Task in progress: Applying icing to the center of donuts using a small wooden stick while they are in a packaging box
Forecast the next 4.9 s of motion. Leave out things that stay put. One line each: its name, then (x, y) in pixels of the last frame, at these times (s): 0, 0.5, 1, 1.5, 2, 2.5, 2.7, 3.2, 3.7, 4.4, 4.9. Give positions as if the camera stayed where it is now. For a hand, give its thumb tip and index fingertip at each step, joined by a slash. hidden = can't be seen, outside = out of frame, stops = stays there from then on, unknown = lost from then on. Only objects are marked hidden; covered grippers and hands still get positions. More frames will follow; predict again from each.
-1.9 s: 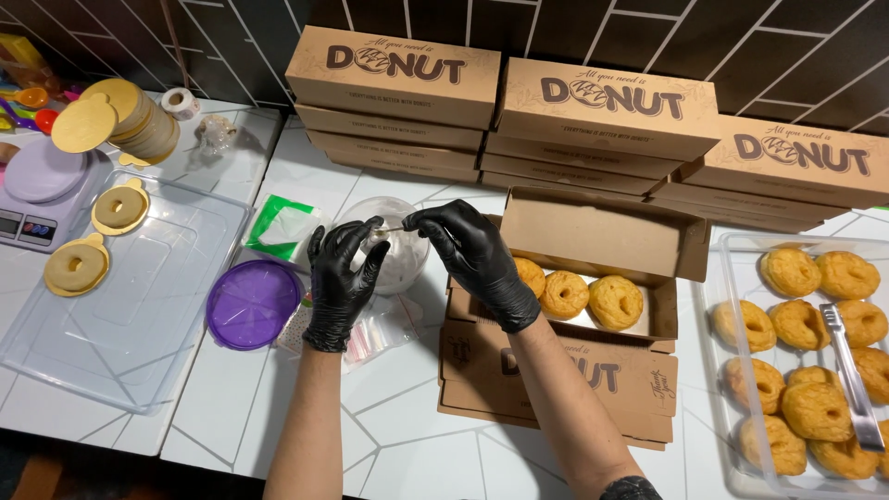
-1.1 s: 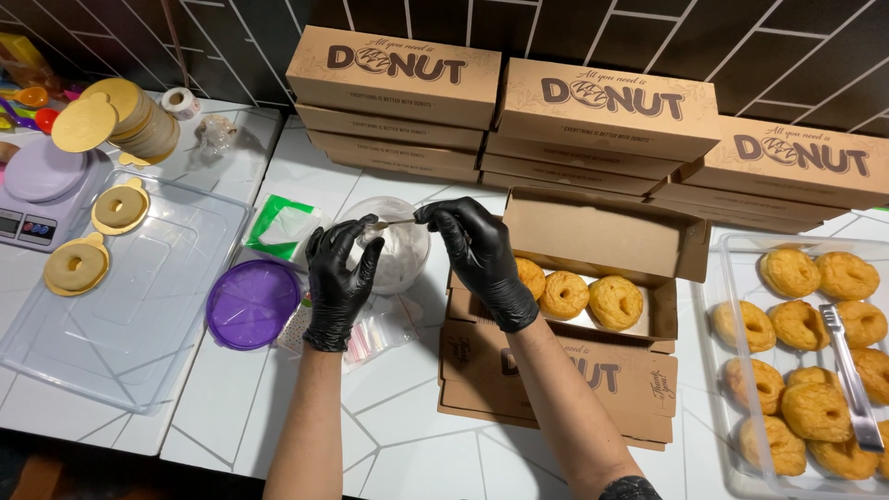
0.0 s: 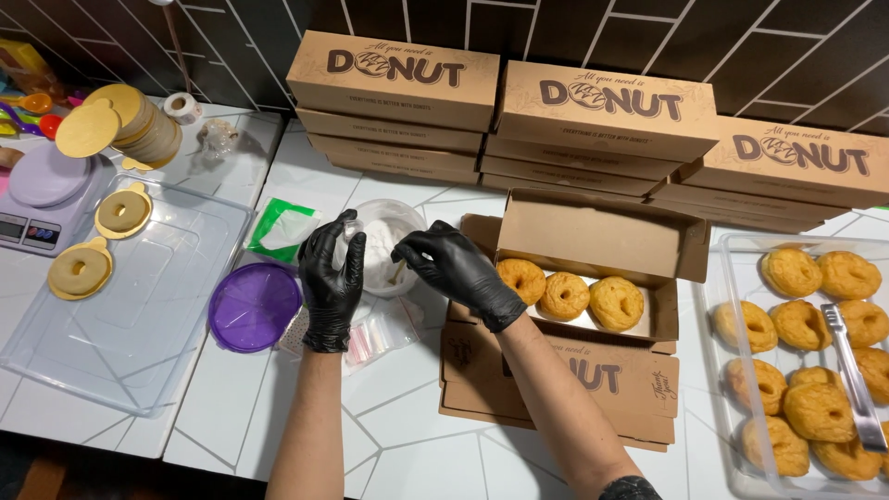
small gold spoon: (401, 267) (397, 259) (397, 253) (414, 215) (392, 233) (401, 213) (397, 254) (389, 246) stops
small clear plastic bag: (351, 232) (350, 231) (349, 230) (369, 234) (373, 239) (349, 229) (344, 229) (372, 240) (375, 248) (387, 246) (391, 243)
left hand: (362, 234)/(353, 221) (361, 234)/(352, 219) (360, 233)/(351, 220) (380, 242)/(371, 222) (388, 246)/(380, 223) (356, 234)/(354, 222) (351, 232)/(349, 219) (377, 246)/(360, 235) (388, 244)/(372, 237) (405, 251)/(386, 233) (403, 254)/(392, 249)
right hand: (402, 247)/(407, 259) (402, 241)/(406, 254) (420, 218)/(412, 232) (470, 184)/(454, 194) (423, 215)/(413, 222) (455, 198)/(439, 206) (406, 233)/(405, 243) (394, 240)/(397, 230) (389, 246)/(392, 238) (399, 231)/(401, 226) (409, 230)/(409, 228)

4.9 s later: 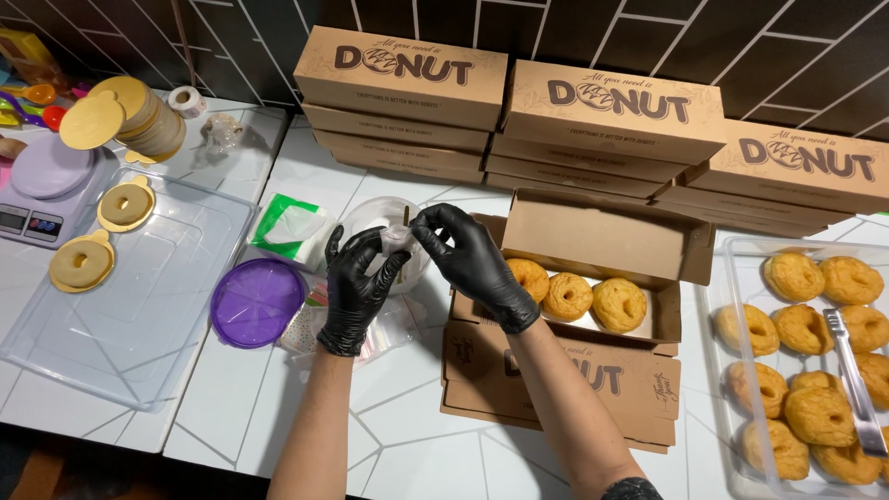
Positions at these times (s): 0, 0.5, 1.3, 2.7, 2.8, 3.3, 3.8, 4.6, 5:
left hand: (408, 252)/(397, 247) (403, 248)/(397, 244) (406, 249)/(375, 229) (392, 244)/(388, 246) (387, 242)/(386, 244) (394, 245)/(391, 247) (383, 241)/(380, 243) (392, 247)/(393, 249) (385, 243)/(385, 245)
right hand: (415, 228)/(415, 226) (404, 229)/(407, 226) (400, 228)/(403, 228) (403, 246)/(407, 235) (407, 241)/(410, 230) (404, 247)/(406, 240) (411, 241)/(412, 232) (405, 252)/(409, 243) (412, 244)/(414, 234)

